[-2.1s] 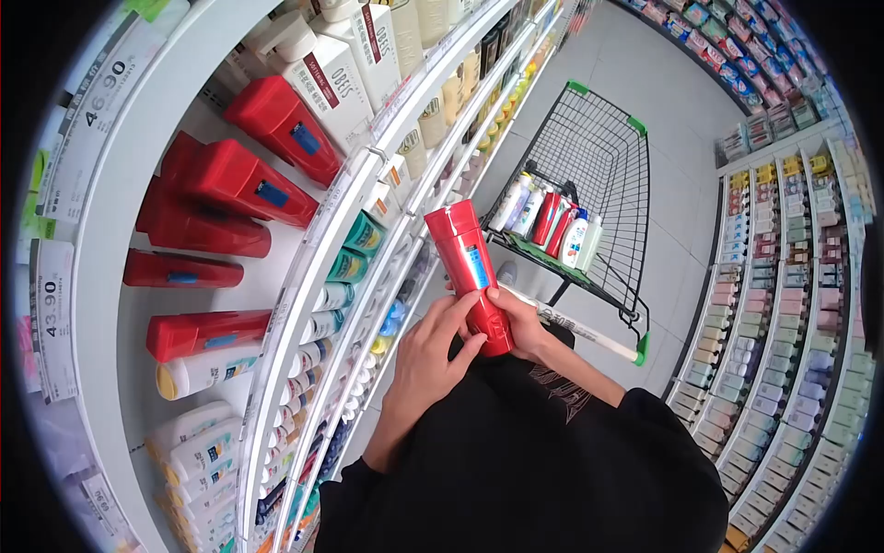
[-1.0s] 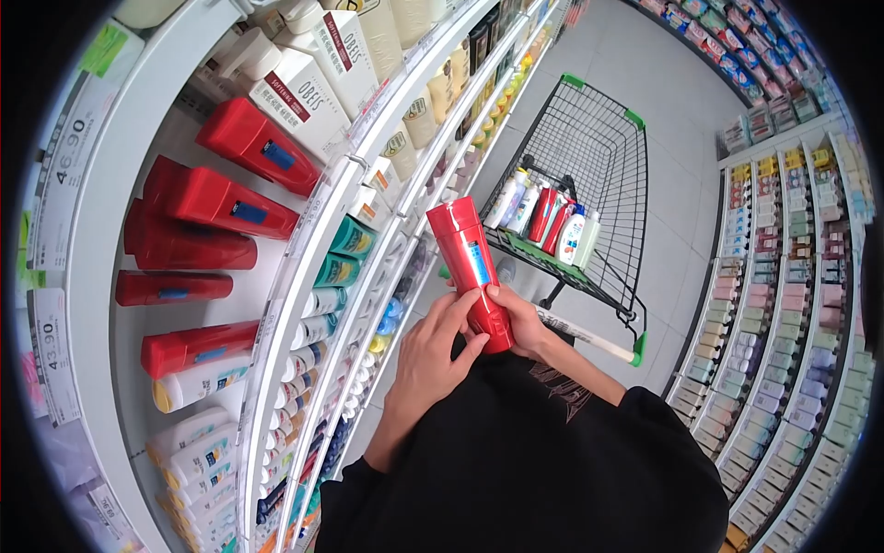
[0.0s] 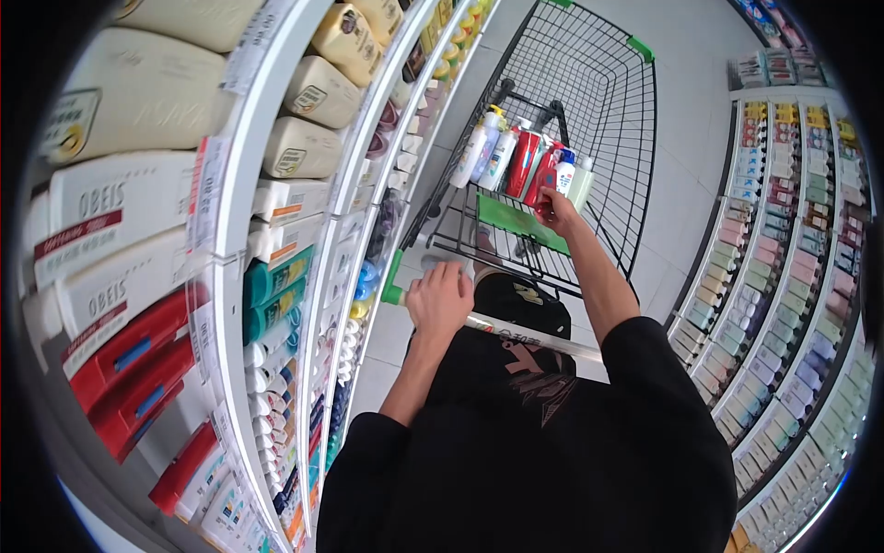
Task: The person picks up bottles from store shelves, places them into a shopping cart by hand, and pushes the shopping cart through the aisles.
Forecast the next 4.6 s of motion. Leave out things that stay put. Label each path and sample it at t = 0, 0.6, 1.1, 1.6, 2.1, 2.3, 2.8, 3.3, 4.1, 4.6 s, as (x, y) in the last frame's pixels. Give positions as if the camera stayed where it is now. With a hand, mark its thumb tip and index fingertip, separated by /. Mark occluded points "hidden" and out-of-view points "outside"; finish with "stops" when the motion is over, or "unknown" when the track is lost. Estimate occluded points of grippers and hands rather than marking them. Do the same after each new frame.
wire shopping cart with green trim: (552, 159) (556, 156) (555, 160) (554, 156) (570, 136) (583, 125) (611, 96) (630, 81) (633, 60) (637, 38)
left hand: (460, 277)/(456, 268) (457, 279)/(461, 274) (464, 289)/(454, 275) (460, 284)/(447, 254) (473, 259)/(458, 225) (490, 229)/(471, 207) (529, 162)/(509, 150) (565, 124)/(544, 120) (582, 78)/(567, 80) (578, 37)/(568, 38)
right hand: (541, 187)/(540, 198) (545, 203)/(537, 204) (566, 250)/(569, 242) (597, 281)/(593, 279) (603, 264)/(600, 265) (614, 247)/(610, 249) (639, 199)/(635, 201) (664, 165)/(659, 167) (679, 129)/(673, 133) (678, 100)/(673, 104)

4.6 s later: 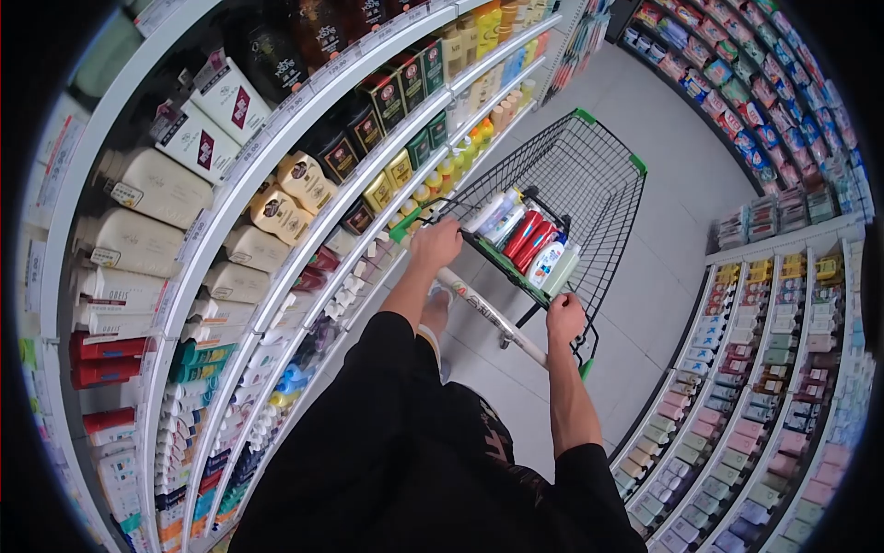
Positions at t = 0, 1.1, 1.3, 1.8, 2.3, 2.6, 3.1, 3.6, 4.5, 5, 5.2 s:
wire shopping cart with green trim: (548, 224) (548, 193) (543, 193) (521, 186) (509, 164) (505, 156) (515, 145) (531, 134) (580, 127) (588, 128) (588, 128)
brown pump bottle: (373, 11) (373, 11) (373, 11) (373, 11) (373, 11) (373, 11) (373, 11) (373, 11) (373, 11) (357, 0) (355, 1)
left hand: (460, 233)/(455, 232) (469, 217)/(467, 216) (463, 223)/(460, 223) (432, 219)/(430, 220) (431, 202)/(425, 197) (437, 196)/(427, 188) (448, 185)/(438, 175) (467, 172)/(459, 163) (469, 95)/(464, 86) outside/(332, 1) outside
right hand: (564, 296)/(563, 297) (579, 272)/(576, 275) (574, 273)/(573, 277) (549, 268)/(549, 270) (543, 254)/(542, 259) (542, 247)/(541, 252) (548, 239)/(547, 244) (567, 226)/(566, 231) (612, 197)/(609, 202) (622, 194)/(617, 197) (622, 195)/(618, 199)

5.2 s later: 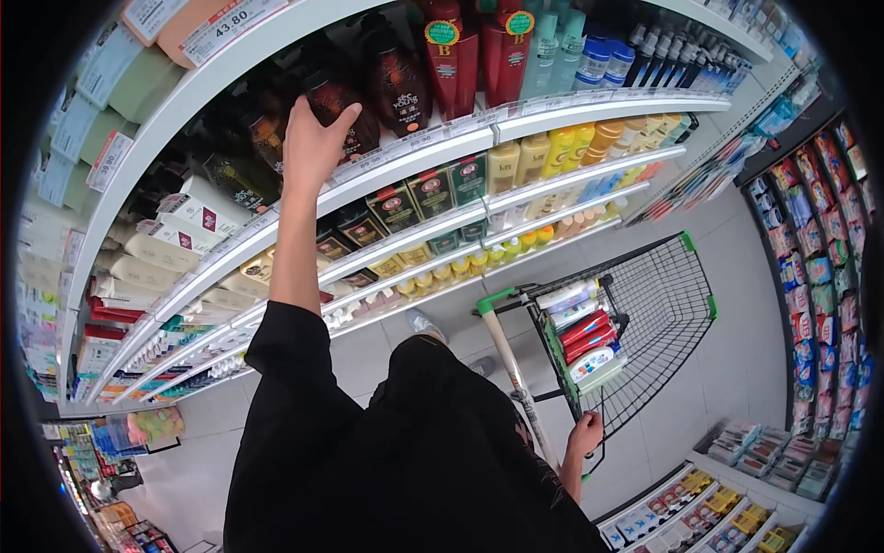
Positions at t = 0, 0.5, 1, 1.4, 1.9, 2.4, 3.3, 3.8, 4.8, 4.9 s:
wire shopping cart with green trim: (609, 329) (614, 330) (611, 329) (641, 338) stops
brown pump bottle: (338, 112) (333, 107) (282, 159) (440, 325) (553, 366) (568, 367) (584, 357) (563, 352) (544, 360) (544, 360)
left hand: (358, 108)/(318, 103) (363, 126)/(311, 104) (330, 178)/(266, 132) (449, 391)/(430, 246) (536, 346)/(542, 330) (566, 376)/(581, 354) (573, 392)/(584, 326) (570, 385)/(570, 321) (526, 369)/(552, 349) (526, 371)/(555, 351)
right hand: (590, 416)/(587, 413) (587, 415)/(586, 413) (588, 413)/(585, 412) (570, 377)/(561, 351) (590, 381)/(537, 354) (598, 382)/(555, 358) (589, 405)/(599, 347) (588, 441)/(582, 382) (590, 453)/(574, 404) (591, 453)/(574, 403)

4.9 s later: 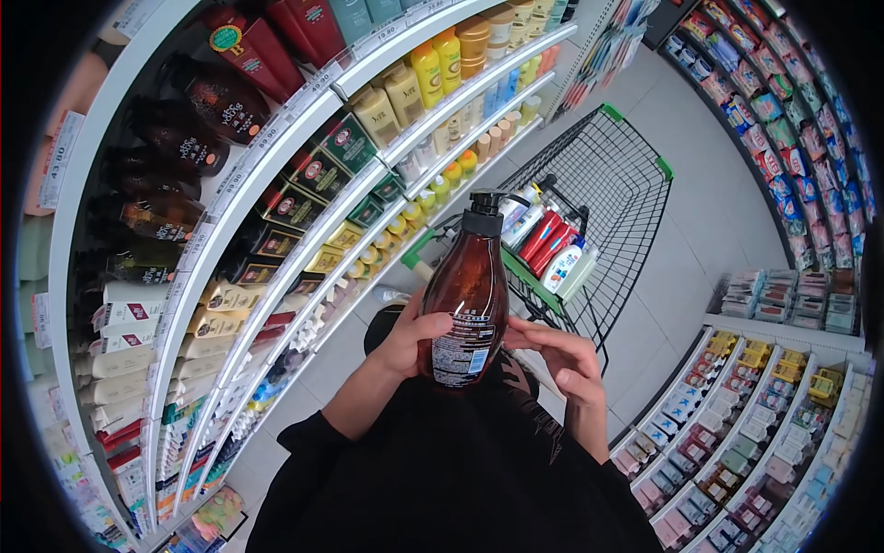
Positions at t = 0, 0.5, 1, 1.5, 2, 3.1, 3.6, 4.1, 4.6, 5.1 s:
wire shopping cart with green trim: (575, 228) (575, 228) (575, 228) (575, 225) (576, 226) (559, 228) (555, 221) (574, 221) (589, 217) (602, 211)
brown pump bottle: (466, 297) (459, 294) (492, 285) (587, 329) (615, 311) (528, 247) (535, 230) stops
left hand: (445, 319)/(481, 281) (442, 317)/(482, 280) (477, 334)/(479, 255) (479, 267)/(476, 241) (464, 282)/(471, 255) (458, 320)/(466, 295) (458, 306)/(465, 282) (471, 281)/(473, 261) (477, 260)/(478, 231) (502, 228)/(500, 203)
right hand: (562, 381)/(522, 331) (560, 378)/(521, 329) (551, 362)/(535, 280) (596, 342)/(574, 323) (628, 316)/(615, 311) (524, 274)/(550, 264) (509, 290)/(510, 288) (558, 326)/(559, 321) (585, 323)/(581, 323) (602, 297)/(599, 296)

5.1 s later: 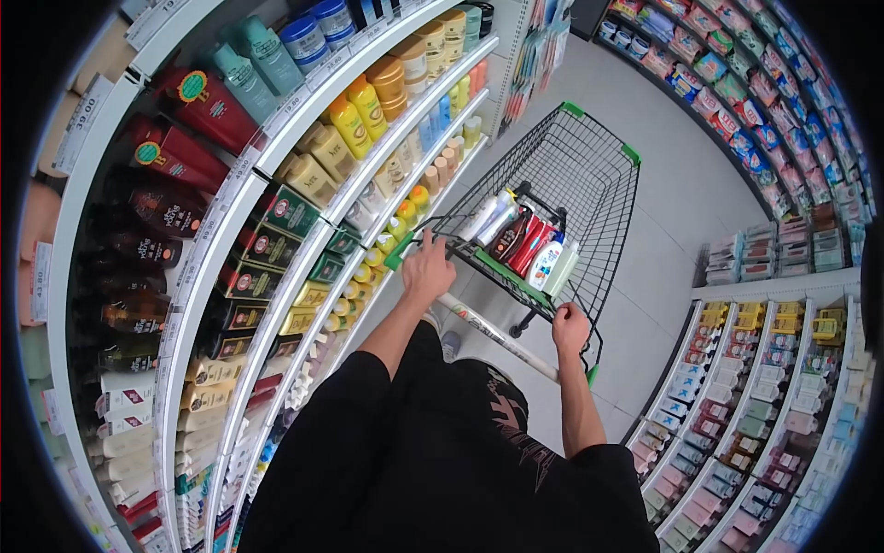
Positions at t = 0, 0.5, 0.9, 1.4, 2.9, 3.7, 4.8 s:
wire shopping cart with green trim: (544, 224) (555, 201) (568, 174) (572, 158) (607, 100) (607, 106) (612, 48)
dark blue spray bottle: outside outside outside outside outside outside (544, 66)
left hand: (446, 265)/(440, 241) (469, 230)/(465, 208) (487, 197)/(482, 179) (509, 187)/(505, 166) (549, 96)/(548, 93) outside (537, 5)/(528, 2)
right hand: (564, 309)/(562, 308) (582, 281)/(579, 283) (595, 256)/(592, 259) (608, 237)/(604, 242) (579, 130)/(576, 130) (574, 137)/(569, 126) (574, 32)/(539, 43)

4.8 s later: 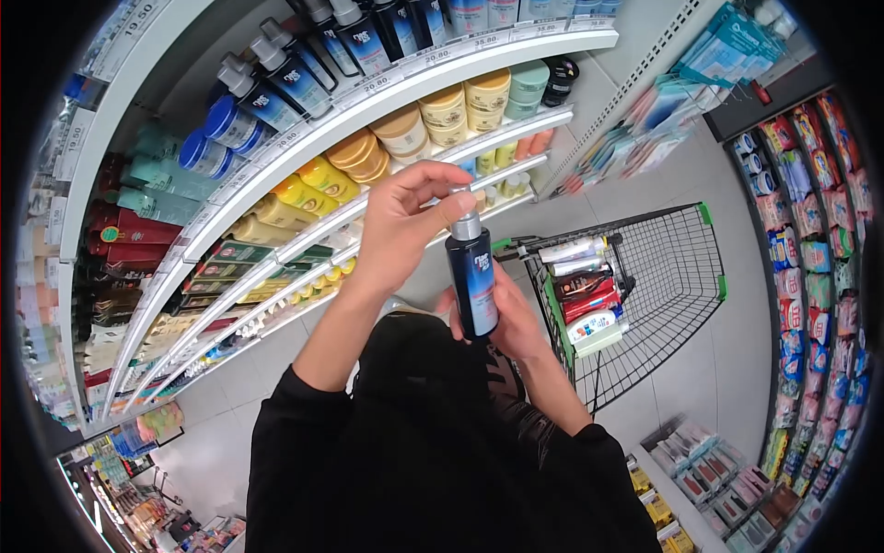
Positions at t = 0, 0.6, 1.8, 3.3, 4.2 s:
dark blue spray bottle: (472, 274) (484, 276) (463, 274) (534, 276) (595, 335)
left hand: (467, 201)/(468, 180) (457, 216)/(496, 230) (439, 247)/(483, 254) (455, 256)/(495, 248) (518, 305)/(518, 297)
right hand: (507, 282)/(455, 259) (507, 288)/(474, 255) (499, 294)/(485, 284) (590, 271)/(533, 242) (597, 328)/(595, 327)

